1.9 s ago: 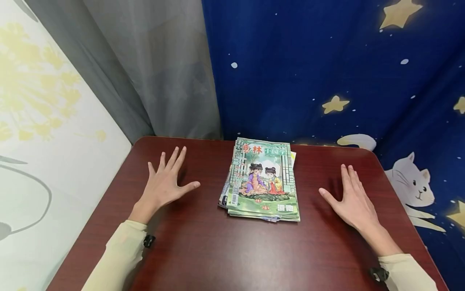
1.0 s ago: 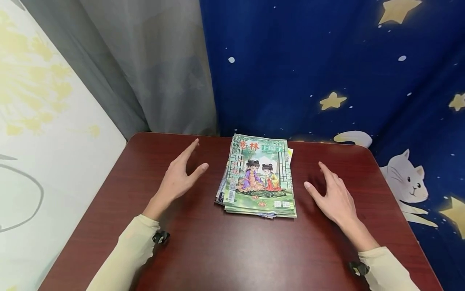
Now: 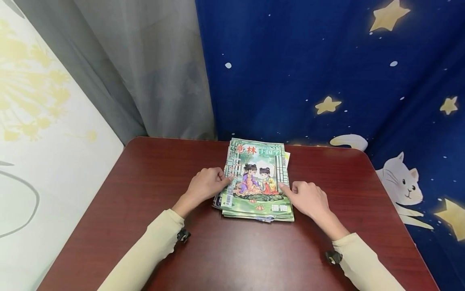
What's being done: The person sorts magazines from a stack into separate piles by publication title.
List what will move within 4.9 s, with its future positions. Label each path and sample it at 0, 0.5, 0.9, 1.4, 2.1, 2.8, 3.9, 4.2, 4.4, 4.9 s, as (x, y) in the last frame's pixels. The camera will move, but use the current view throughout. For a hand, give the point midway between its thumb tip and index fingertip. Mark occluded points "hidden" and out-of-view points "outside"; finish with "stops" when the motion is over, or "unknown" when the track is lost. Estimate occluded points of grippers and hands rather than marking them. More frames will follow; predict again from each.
green magazine with two girls on the cover: (257, 178) (257, 178) (258, 178) (257, 177) (258, 176) (263, 169) (301, 181) (300, 180) (309, 183) (317, 188)
left hand: (223, 182) (224, 177) (225, 180) (225, 183) (227, 177) (228, 170) (264, 184) (261, 188) (269, 194) (287, 200)
right hand: (285, 193) (280, 191) (278, 194) (278, 195) (279, 193) (286, 193) (318, 196) (319, 196) (328, 197) (339, 205)

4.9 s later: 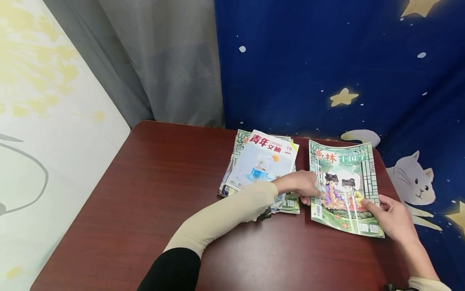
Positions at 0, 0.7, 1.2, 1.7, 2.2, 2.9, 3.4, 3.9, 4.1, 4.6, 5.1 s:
white magazine with red title and popsicle picture: (262, 164) (262, 164) (262, 164) (262, 164) (262, 164) (262, 164) (263, 166) (264, 167) (266, 168) (267, 170) (273, 162)
left hand: (313, 198) (315, 201) (314, 197) (313, 202) (304, 182) (247, 157) (241, 157) (242, 160) (244, 160) (252, 158) (250, 156)
right hand: (365, 205) (366, 203) (367, 205) (370, 210) (355, 185) (296, 177) (285, 174) (284, 175) (285, 174) (290, 174) (294, 170)

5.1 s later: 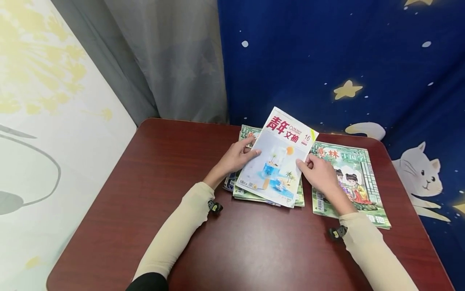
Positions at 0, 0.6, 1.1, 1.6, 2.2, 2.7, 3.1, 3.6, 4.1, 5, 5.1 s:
white magazine with red title and popsicle picture: (277, 158) (274, 152) (245, 147) (218, 152) (199, 153) (194, 161) stops
left hand: (255, 151) (246, 147) (220, 145) (195, 146) (179, 146) (175, 153) (171, 160) (169, 163) (176, 157) (225, 149) (229, 152)
right hand: (299, 165) (301, 154) (270, 149) (242, 149) (220, 150) (215, 157) (215, 161) (215, 154) (244, 139) (296, 162) (296, 164)

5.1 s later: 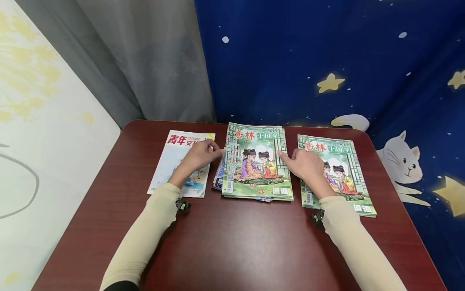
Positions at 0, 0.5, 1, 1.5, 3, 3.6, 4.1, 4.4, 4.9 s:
green magazine with two girls on the cover: (256, 160) (256, 160) (258, 160) (260, 161) (265, 154) (281, 160) (318, 168) (331, 171) (336, 172)
left hand: (216, 151) (224, 153) (226, 153) (229, 151) (236, 143) (251, 145) (284, 158) (296, 167) (301, 165)
right hand: (284, 160) (279, 164) (278, 166) (279, 165) (284, 166) (306, 165) (342, 173) (355, 178) (358, 177)

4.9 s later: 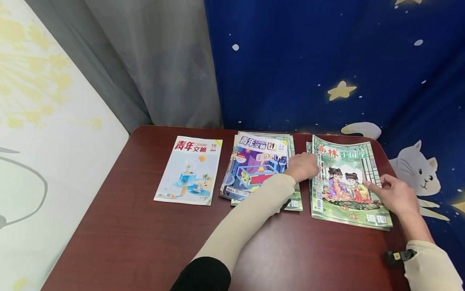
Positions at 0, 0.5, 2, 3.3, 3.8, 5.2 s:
purple and blue illustrated magazine: (256, 168) (256, 168) (256, 168) (257, 170) (255, 169) (210, 164)
left hand: (311, 173) (312, 174) (267, 148) (230, 166) (232, 163) (183, 164)
right hand: (370, 187) (371, 193) (319, 175) (275, 182) (276, 182) (228, 174)

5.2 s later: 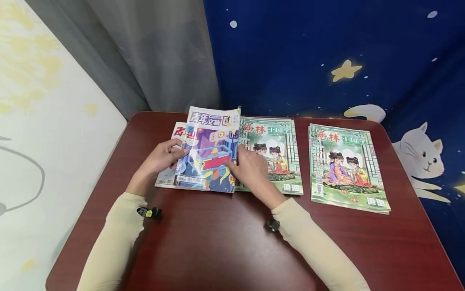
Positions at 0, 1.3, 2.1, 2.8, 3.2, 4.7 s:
purple and blue illustrated magazine: (209, 151) (191, 158) stops
left hand: (182, 151) (167, 158) (165, 157) (166, 155) (200, 155) (234, 179)
right hand: (228, 161) (209, 162) (208, 169) (220, 164) (264, 158) (294, 179)

